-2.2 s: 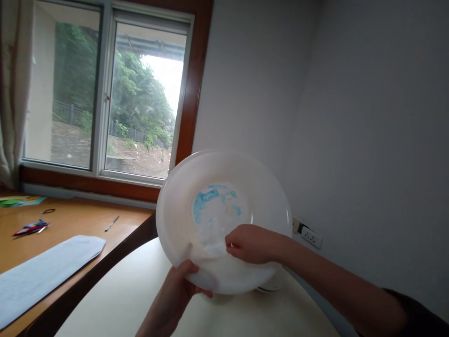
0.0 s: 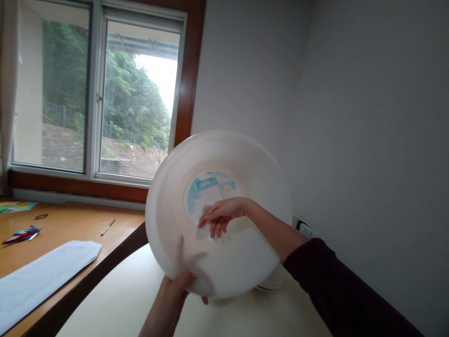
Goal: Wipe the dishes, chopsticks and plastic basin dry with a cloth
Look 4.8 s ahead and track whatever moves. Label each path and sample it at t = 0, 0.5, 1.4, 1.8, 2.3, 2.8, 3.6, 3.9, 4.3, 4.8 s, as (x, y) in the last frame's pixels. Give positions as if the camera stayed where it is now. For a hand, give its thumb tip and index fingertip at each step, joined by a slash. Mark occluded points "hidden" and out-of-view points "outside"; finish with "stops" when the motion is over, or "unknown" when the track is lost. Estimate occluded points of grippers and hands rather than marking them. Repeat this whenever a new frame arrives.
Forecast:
white plastic basin with blue print: (218, 214) (218, 215) (218, 215) (217, 217) (209, 212) (215, 215) (210, 211) (211, 213) (207, 209) (220, 217)
small white wiping cloth: (206, 225) (207, 228) (211, 188) (221, 183) (210, 217) (180, 201) (227, 191) (228, 201) (209, 234) (181, 199)
right hand: (202, 221)/(201, 229) (202, 221)/(203, 231) (215, 176)/(206, 177) (227, 176)/(221, 174) (207, 213)/(206, 219) (186, 186)/(179, 191) (228, 183)/(224, 188) (222, 204)/(225, 200) (209, 235)/(208, 242) (182, 194)/(183, 189)

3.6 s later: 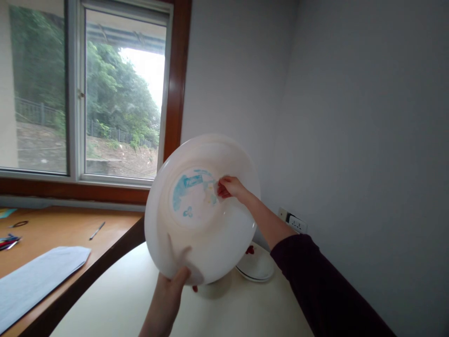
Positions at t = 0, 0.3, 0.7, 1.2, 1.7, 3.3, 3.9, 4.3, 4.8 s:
white plastic basin with blue print: (202, 209) (203, 210) (199, 207) (211, 214) (212, 216) (198, 209) (221, 220) (222, 221) (225, 225)
small white wiping cloth: (219, 189) (220, 198) (202, 231) (173, 199) (209, 166) (217, 235) (185, 199) (228, 164) (211, 176)
left hand: (190, 261)/(188, 248) (189, 263)/(188, 248) (188, 262)/(188, 247) (194, 266)/(197, 251) (195, 267)/(200, 259) (189, 257)/(189, 238) (210, 265)/(210, 260) (208, 267)/(207, 263) (209, 267)/(211, 266)
right hand: (220, 181)/(216, 186) (214, 201)/(217, 198) (203, 232)/(201, 239) (174, 193)/(175, 188) (214, 173)/(206, 169) (213, 247)/(213, 249) (188, 202)/(184, 196) (237, 170)/(239, 157) (215, 172)/(221, 169)

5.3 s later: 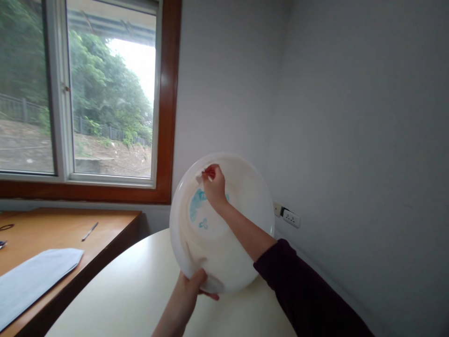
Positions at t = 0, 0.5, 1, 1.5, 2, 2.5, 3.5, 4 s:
white plastic basin with blue print: (222, 223) (219, 219) (208, 214) (192, 206) (193, 205) (198, 204) (201, 203) (206, 202)
small white wiping cloth: (202, 177) (228, 165) (245, 198) (236, 224) (239, 210) (207, 255) (175, 247) (171, 243)
left hand: (209, 267)/(212, 268) (207, 267)/(209, 261) (201, 263)/(202, 254) (193, 257)/(195, 246) (194, 257)/(191, 242) (194, 259)/(194, 241) (189, 245)/(196, 238) (187, 243)/(184, 232)
right hand: (204, 173)/(206, 171) (225, 171)/(217, 170) (245, 206)/(242, 208) (226, 241)/(213, 240) (231, 223)/(228, 222) (202, 249)/(195, 242) (192, 297)/(175, 245) (194, 298)/(173, 240)

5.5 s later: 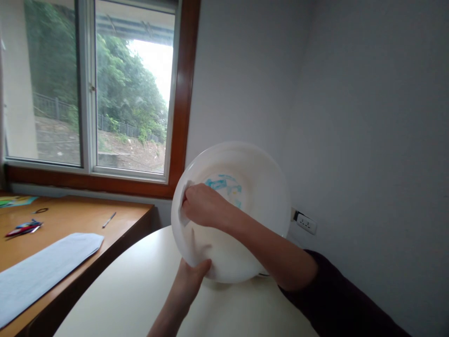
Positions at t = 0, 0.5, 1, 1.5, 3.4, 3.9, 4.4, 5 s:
white plastic basin with blue print: (231, 212) (224, 210) (224, 213) (217, 213) hidden (205, 206) (203, 205) (201, 202)
small white wiping cloth: (185, 206) (216, 162) (226, 162) (240, 158) (261, 176) (260, 199) stops
left hand: (212, 256)/(206, 239) (208, 258)/(202, 242) (205, 256)/(202, 243) (200, 253)/(195, 241) unknown
right hand: (186, 204)/(185, 210) (217, 158)/(210, 156) (220, 159)/(225, 154) (239, 160)/(243, 160) (258, 179)/(264, 175) (259, 203)/(263, 207) (258, 198)/(255, 192) (255, 202)/(249, 195)

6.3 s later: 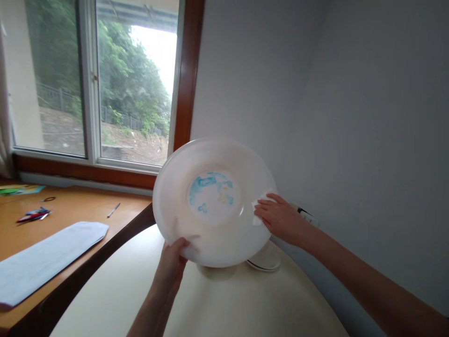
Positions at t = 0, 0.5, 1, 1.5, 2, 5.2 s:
white plastic basin with blue print: (215, 202) (205, 201) (206, 198) (202, 199) (204, 203) (146, 329)
small white wiping cloth: (260, 209) (233, 230) (239, 222) (233, 219) (237, 220) outside
left hand: (189, 241)/(183, 221) (185, 239)/(180, 222) (187, 239)/(179, 226) (188, 236)/(184, 220) (190, 238)/(188, 223) outside
right hand: (261, 213)/(256, 218) (234, 240)/(221, 241) (233, 237)/(229, 228) (221, 238)/(225, 223) (227, 228)/(230, 229) outside

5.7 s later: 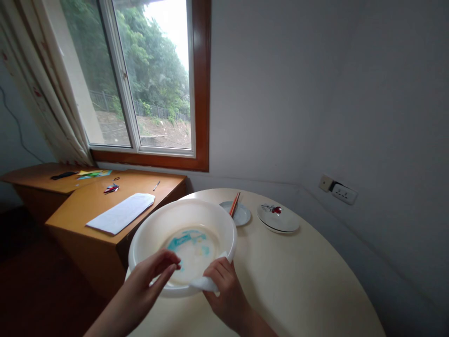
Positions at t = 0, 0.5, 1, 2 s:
small white wiping cloth: (208, 280) (221, 264) (224, 275) (191, 290)
left hand: (180, 270)/(179, 269) (222, 262)/(220, 250) (223, 276)/(225, 283) (187, 292)/(188, 291)
right hand: (205, 282)/(203, 285) (208, 283)/(200, 269) (226, 276)/(221, 256) (225, 274)/(209, 262)

